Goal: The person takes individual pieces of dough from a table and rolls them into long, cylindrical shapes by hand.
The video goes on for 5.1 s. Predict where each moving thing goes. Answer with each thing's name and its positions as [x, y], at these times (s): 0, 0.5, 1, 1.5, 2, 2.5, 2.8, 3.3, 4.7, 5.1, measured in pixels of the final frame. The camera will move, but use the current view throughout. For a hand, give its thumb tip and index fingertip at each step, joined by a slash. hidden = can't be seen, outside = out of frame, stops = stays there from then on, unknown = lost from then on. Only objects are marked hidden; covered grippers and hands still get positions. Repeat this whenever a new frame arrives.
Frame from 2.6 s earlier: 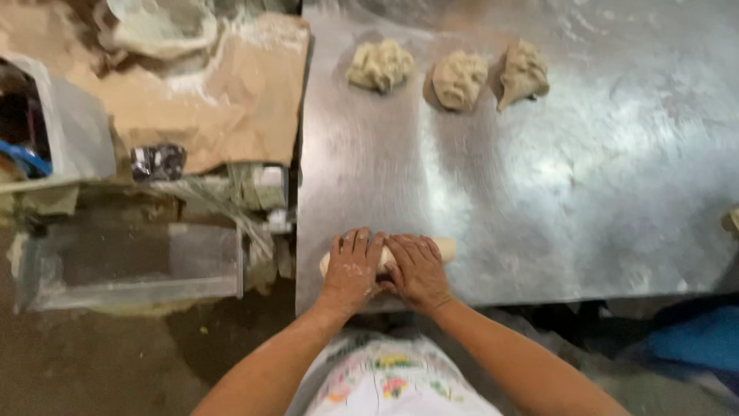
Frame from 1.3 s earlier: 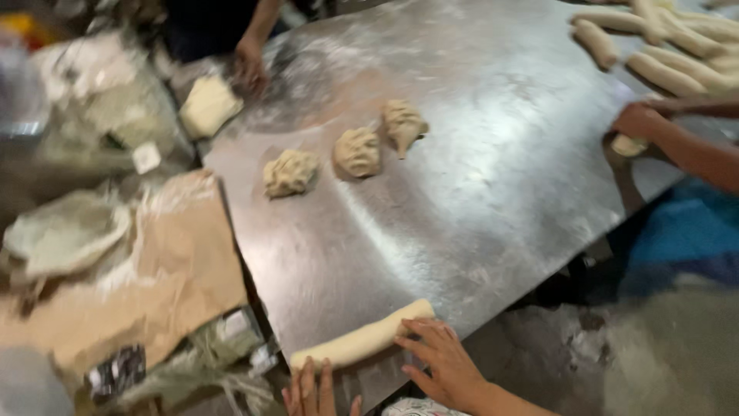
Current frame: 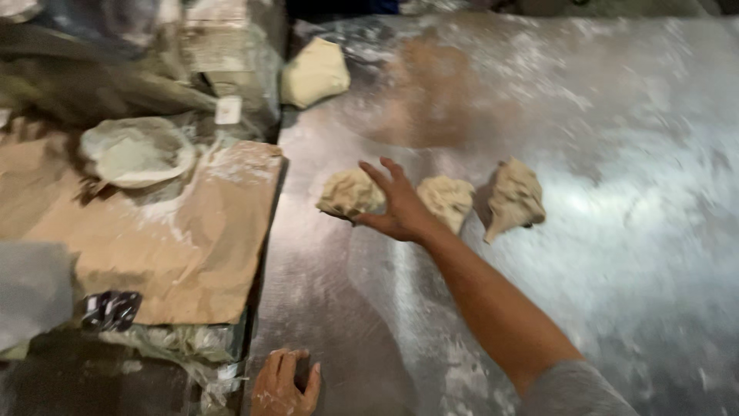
dough piece: [349, 194] [357, 291] [312, 343] [285, 404] [324, 353] [334, 355] [316, 362] [329, 340] [326, 359] [318, 382]
left hand: [312, 366]/[301, 354] [313, 358]/[297, 330] [310, 355]/[315, 330] [297, 372]/[304, 343] [371, 392]/[370, 349] outside/[323, 374] [271, 368]/[270, 336] [298, 330]/[294, 317] [316, 346]/[312, 320] [322, 410]/[311, 383]
right hand: [365, 216]/[369, 170] [365, 275]/[359, 265] [309, 367]/[362, 313] [327, 375]/[307, 369] [360, 377]/[368, 323] [332, 414]/[338, 367] [336, 380]/[348, 340] [345, 309]/[350, 310] [327, 301]/[341, 310] [329, 380]/[339, 373]

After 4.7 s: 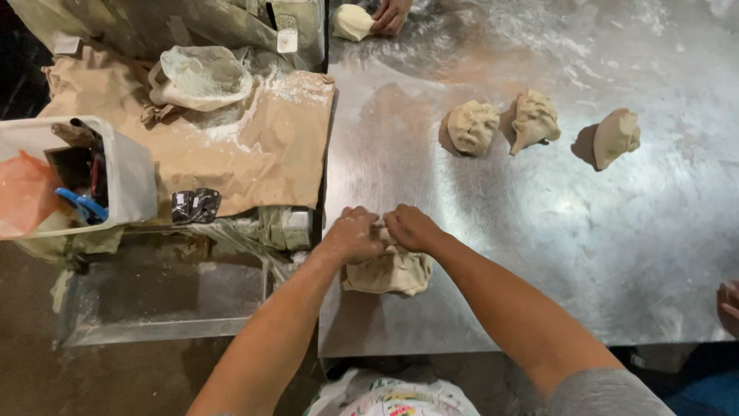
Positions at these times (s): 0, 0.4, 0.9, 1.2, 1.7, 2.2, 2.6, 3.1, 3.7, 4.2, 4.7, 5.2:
dough piece: [387, 265] [390, 276] [389, 273] [389, 271] [396, 283] [392, 272] [386, 263] [400, 320] [405, 285] [396, 287] [454, 266] outside
left hand: [385, 247]/[377, 229] [395, 296]/[383, 276] [391, 267]/[383, 240] [387, 257]/[378, 237] [395, 285]/[382, 252] [398, 274]/[377, 253] [394, 284]/[376, 256] [386, 329]/[391, 295] [405, 302]/[396, 265] [377, 322]/[367, 279] [427, 268]/[424, 217] [383, 251]/[374, 241]
right hand: [387, 217]/[394, 228] [399, 272]/[404, 271] [389, 244]/[399, 249] [390, 233]/[395, 236] [393, 259]/[397, 258] [391, 262]/[392, 253] [390, 262]/[390, 257] [415, 336]/[405, 302] [409, 300]/[417, 265] [407, 321]/[421, 281] [426, 287]/[435, 260] [737, 144]/outside

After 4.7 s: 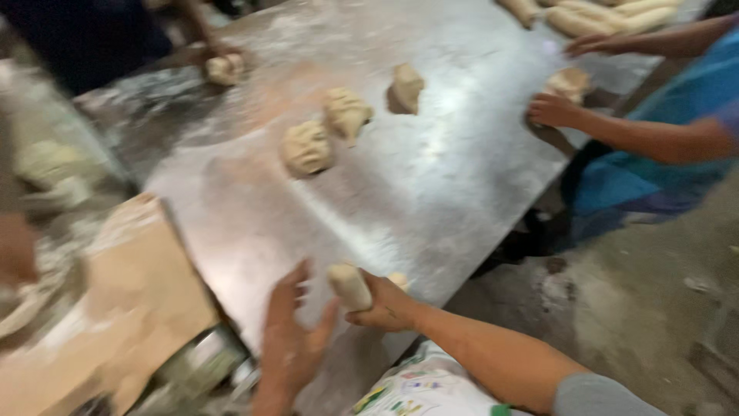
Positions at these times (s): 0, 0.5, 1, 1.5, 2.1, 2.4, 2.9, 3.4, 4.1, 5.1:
dough piece: [358, 287] [482, 28] hidden hidden hidden [510, 51] stops
dough piece: [406, 87] [406, 87] [422, 104] [398, 246] [280, 382] [228, 398] [314, 373] [287, 323] [295, 328] [294, 327]
left hand: [335, 309]/[303, 267] [311, 303]/[297, 301] [304, 310]/[290, 311] [357, 292]/[323, 281] [279, 407]/[232, 385] outside/[228, 378] [270, 368]/[290, 348] [340, 354]/[310, 325] [322, 372]/[301, 347] [291, 343]/[260, 330]
right hand: [354, 317]/[349, 285] [486, 52]/[514, 26] [415, 94]/[431, 88] [399, 208]/[388, 207] [288, 333]/[289, 327] [222, 407]/[226, 364] [309, 318]/[298, 319] [327, 328]/[313, 294] [329, 334]/[322, 307] [302, 339]/[289, 304]

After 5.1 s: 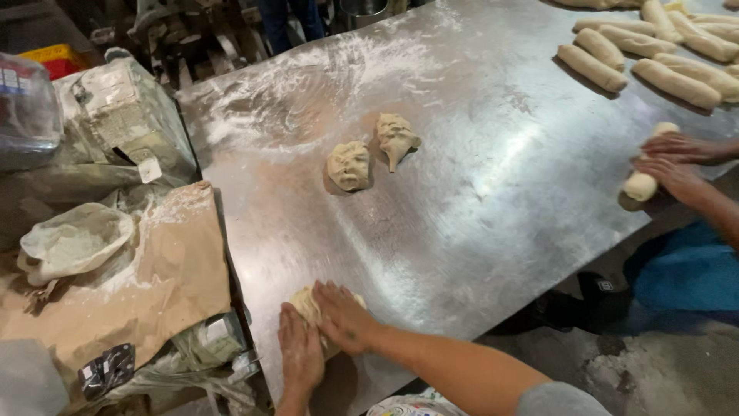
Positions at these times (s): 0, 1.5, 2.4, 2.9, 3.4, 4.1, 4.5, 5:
left hand: [312, 323]/[287, 305] [290, 293]/[274, 286] [314, 316]/[305, 312] [308, 297]/[290, 287] [312, 306]/[287, 298] [318, 312]/[285, 304] [320, 323]/[293, 310] [318, 319]/[287, 311]
right hand: [322, 321]/[317, 287] [280, 281]/[294, 278] [317, 299]/[331, 300] [302, 289]/[315, 293] [286, 286]/[295, 282] [304, 303]/[305, 296] [306, 309]/[307, 302] [312, 323]/[305, 302]

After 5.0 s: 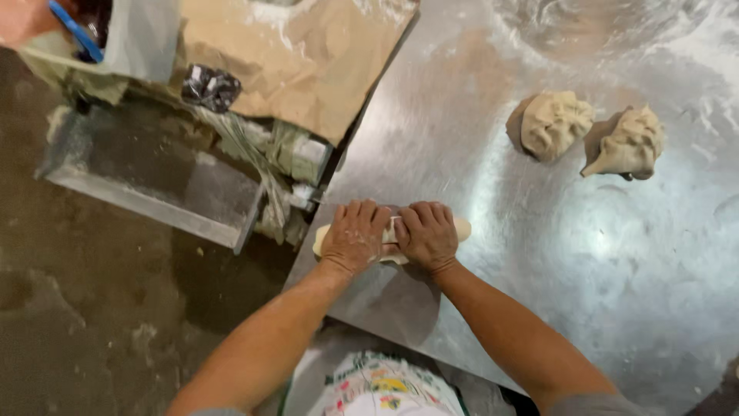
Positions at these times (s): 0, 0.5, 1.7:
dough piece: [391, 236] [390, 274] [411, 230]
left hand: [395, 243]/[381, 213] [385, 301]/[388, 254] [382, 258]/[391, 217]
right hand: [389, 242]/[399, 220] [398, 294]/[397, 262] [404, 261]/[436, 230]

